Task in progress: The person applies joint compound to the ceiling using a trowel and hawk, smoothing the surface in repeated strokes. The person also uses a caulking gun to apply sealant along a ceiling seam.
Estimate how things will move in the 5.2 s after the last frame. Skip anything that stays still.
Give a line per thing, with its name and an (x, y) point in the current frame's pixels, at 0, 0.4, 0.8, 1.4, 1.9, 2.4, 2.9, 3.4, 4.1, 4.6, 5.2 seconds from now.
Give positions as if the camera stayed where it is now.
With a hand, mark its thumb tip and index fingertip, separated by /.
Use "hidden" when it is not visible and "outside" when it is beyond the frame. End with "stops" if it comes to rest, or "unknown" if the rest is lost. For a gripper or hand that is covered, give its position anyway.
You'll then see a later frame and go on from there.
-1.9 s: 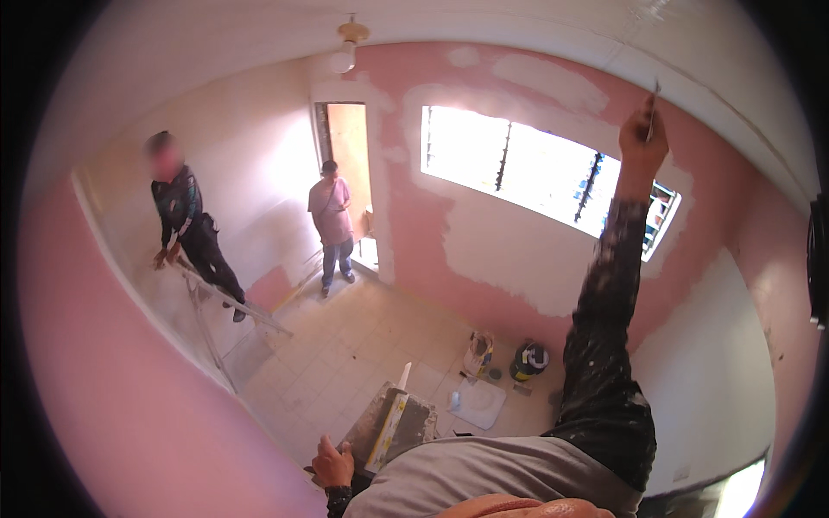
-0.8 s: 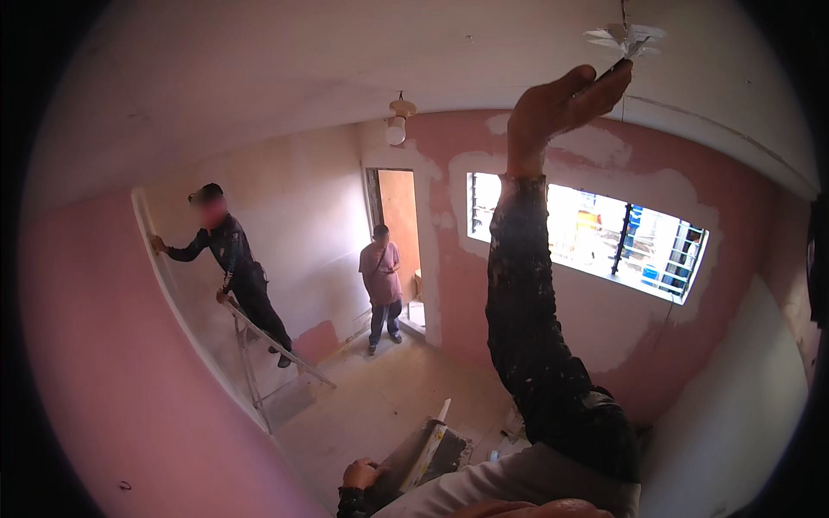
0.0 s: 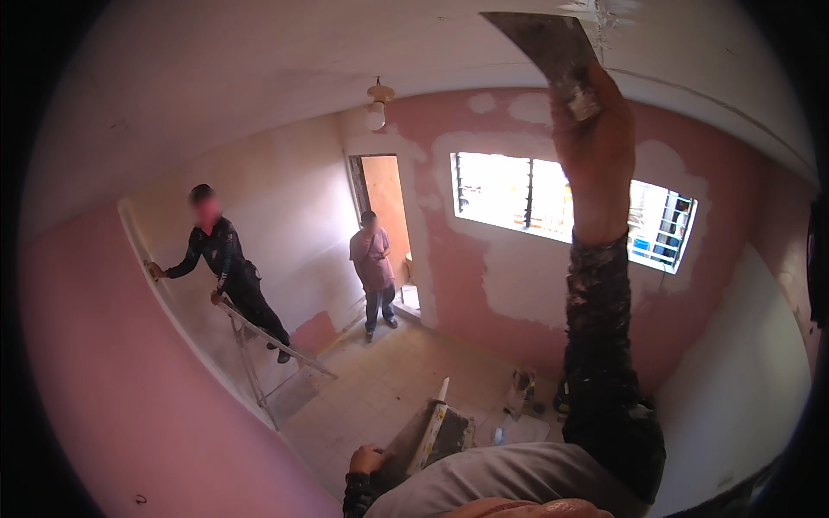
dark metal scraper with black grip: (551, 45) (604, 18) (607, 20) (638, 23) (666, 28) (679, 37) (643, 77) (595, 58) (600, 8) (487, 355) (487, 383)
left hand: (396, 454)/(381, 453) (394, 452)/(379, 451) (398, 454)/(384, 454) (401, 450)/(385, 449) (398, 452)/(383, 451) (398, 452)/(383, 452) (404, 452)/(390, 455) (396, 454)/(381, 455) (399, 451)/(384, 452) (397, 455)/(383, 455) (424, 467)/(394, 449)
right hand: (603, 72)/(582, 53) (635, 29)/(615, 19) (617, 40)/(606, 44) (692, 25)/(676, 11) (670, 68)/(659, 50) (686, 67)/(674, 46) (656, 112)/(633, 89) (619, 83)/(597, 64) (659, 42)/(633, 17) (507, 347)/(502, 343) (501, 374)/(496, 369)

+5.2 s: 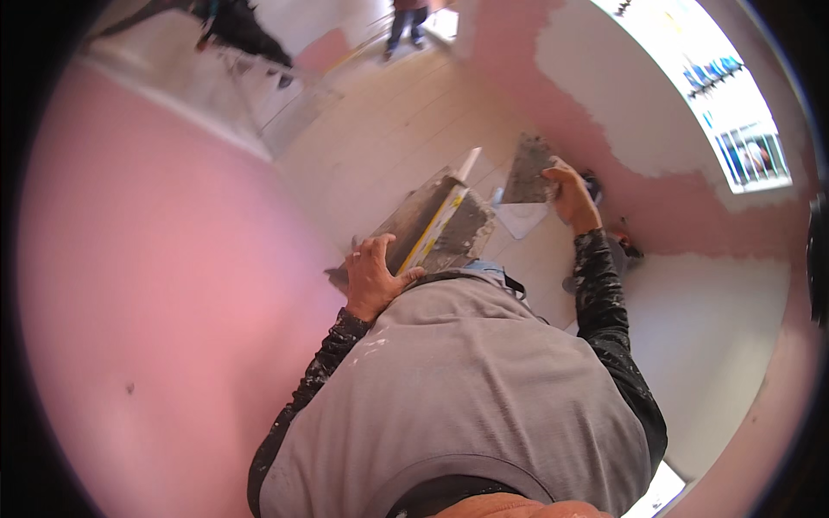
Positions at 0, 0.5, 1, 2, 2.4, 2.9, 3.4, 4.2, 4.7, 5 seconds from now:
dark metal scraper with black grip: (528, 172) (505, 164) (496, 166) (490, 165) (489, 154) (511, 167) (466, 142) (515, 219) (489, 242) (491, 248)
left hand: (419, 271)/(387, 236) (366, 246)/(305, 258) (341, 245)/(286, 256) (335, 253)/(296, 253) (334, 251)/(294, 248) (336, 253)/(298, 250) (335, 250)/(296, 249) (422, 235)/(397, 191) (440, 225)/(417, 179) (448, 234)/(442, 185)
right hand: (550, 171)/(547, 162) (521, 158)/(514, 148) (504, 149)/(496, 147) (499, 153)/(491, 152) (498, 139)/(490, 137) (525, 147)/(515, 145) (472, 120)/(466, 133) (530, 208)/(517, 205) (510, 229)/(496, 224) (509, 236)/(494, 233)

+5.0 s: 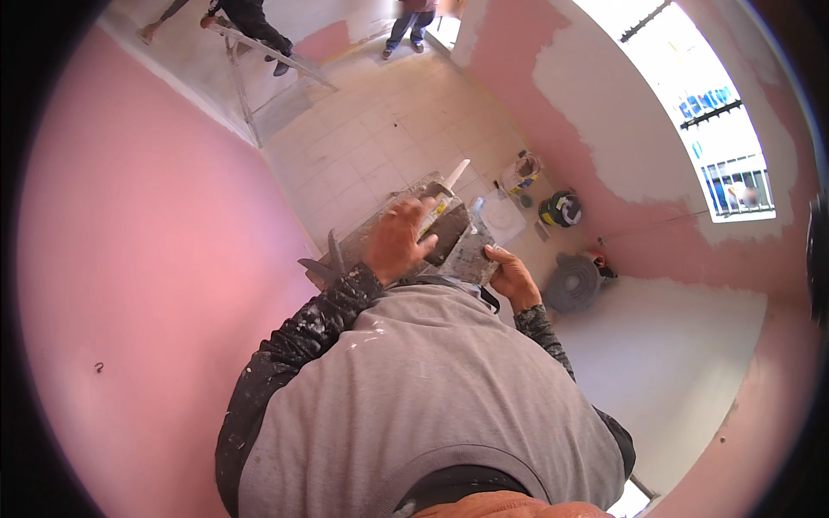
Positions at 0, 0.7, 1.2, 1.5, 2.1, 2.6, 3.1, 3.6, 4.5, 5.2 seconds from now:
dark metal scraper with black grip: (471, 255) (506, 257) (477, 240) (483, 254) (515, 221) (497, 173) (487, 201) (527, 171) (418, 117) (364, 114)
wide scraper with plaster-crusted grip: (447, 232) (466, 244) (446, 205) (434, 181) (463, 205) (399, 185) (387, 159) (380, 131) (580, 331) hidden
left hand: (433, 242)/(432, 198) (457, 229)/(452, 218) (400, 203)/(466, 199) (414, 217)/(426, 200) (451, 220)/(427, 166) (371, 175)/(384, 167) (345, 167)/(361, 141) (356, 141)/(367, 119) (379, 124)/(402, 111) (370, 124)/(381, 106)
right hand: (489, 246)/(475, 241) (527, 249)/(513, 241) (502, 249)/(500, 232) (517, 244)/(507, 229) (510, 209)/(498, 197) (513, 197)/(506, 175) (504, 218)/(478, 202) (555, 182)/(552, 164) (658, 366)/(661, 259) unknown

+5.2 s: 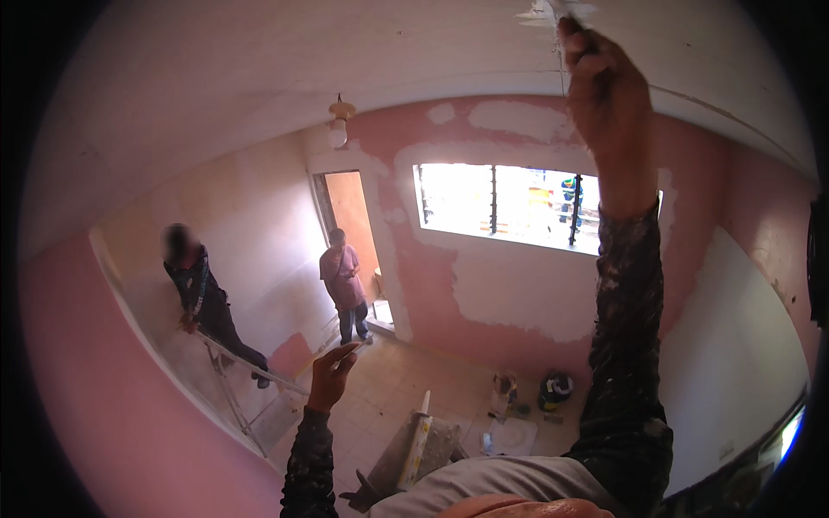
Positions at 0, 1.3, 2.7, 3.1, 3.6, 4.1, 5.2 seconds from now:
dark metal scraper with black grip: (347, 352) (372, 370) (372, 322) (446, 300) (435, 340) (420, 354) (443, 376)
wide scraper with plaster-crusted grip: (560, 13) (570, 58) (352, 357) (301, 365) (307, 379) (319, 379) (352, 379)
left hand: (353, 357)/(355, 346) (369, 380)/(369, 369) (325, 362)/(331, 341) (285, 373)/(281, 366) (290, 385)/(289, 368) (298, 390)/(299, 375) (336, 378)/(335, 374)
right hand: (604, 36)/(574, 22) (584, 88)/(589, 67) (410, 350)/(376, 355) (465, 301)/(456, 277) (445, 350)/(418, 360) (435, 364)/(426, 357) (457, 360)/(446, 355)

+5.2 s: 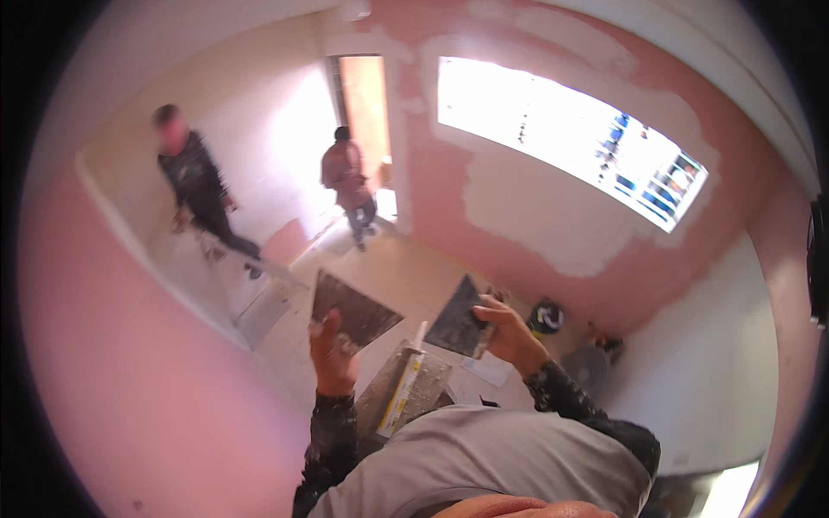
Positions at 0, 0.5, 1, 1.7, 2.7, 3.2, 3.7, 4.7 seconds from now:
dark metal scraper with black grip: (459, 321) (394, 266) (461, 248) (442, 279) hidden hidden (560, 269) (412, 366)
wide scraper with plaster-crusted grip: (350, 315) (347, 261) (377, 311) (326, 270) (366, 294) (336, 310) (350, 346) (341, 368)
left hand: (330, 313)/(330, 305) (341, 286)/(327, 255) (355, 291)/(355, 267) (312, 267)/(308, 242) (358, 306)/(348, 281) (333, 317)/(324, 295) (324, 344)/(330, 345) (329, 372)/(333, 359)
right hand: (479, 306)/(466, 294) (424, 283)/(415, 269) (464, 217)/(476, 213) (441, 280)/(453, 267) unknown

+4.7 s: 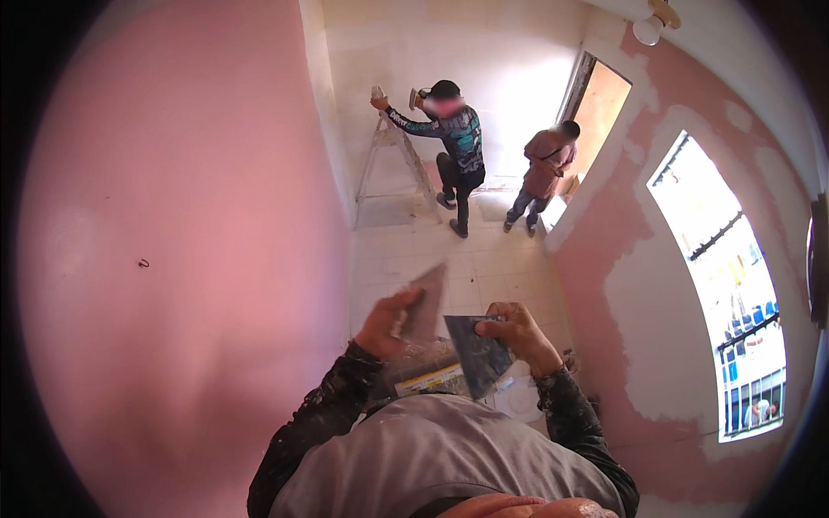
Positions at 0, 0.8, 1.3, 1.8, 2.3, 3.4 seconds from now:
dark metal scraper with black grip: (477, 351) (528, 250) (511, 298) (554, 240) hidden (521, 351)
wide scraper with plaster-crusted grip: (422, 304) (388, 275) (420, 267) (469, 280) (453, 274) (429, 328)
left hand: (410, 299)/(422, 292) (376, 219)/(382, 211) (408, 257)/(411, 236) (463, 275)/(465, 251) (448, 271)/(448, 250) (425, 320)/(425, 309)
right hand: (477, 323)/(483, 323) (511, 237)/(484, 194) (522, 300)/(523, 292) (572, 280)/(571, 269) unknown

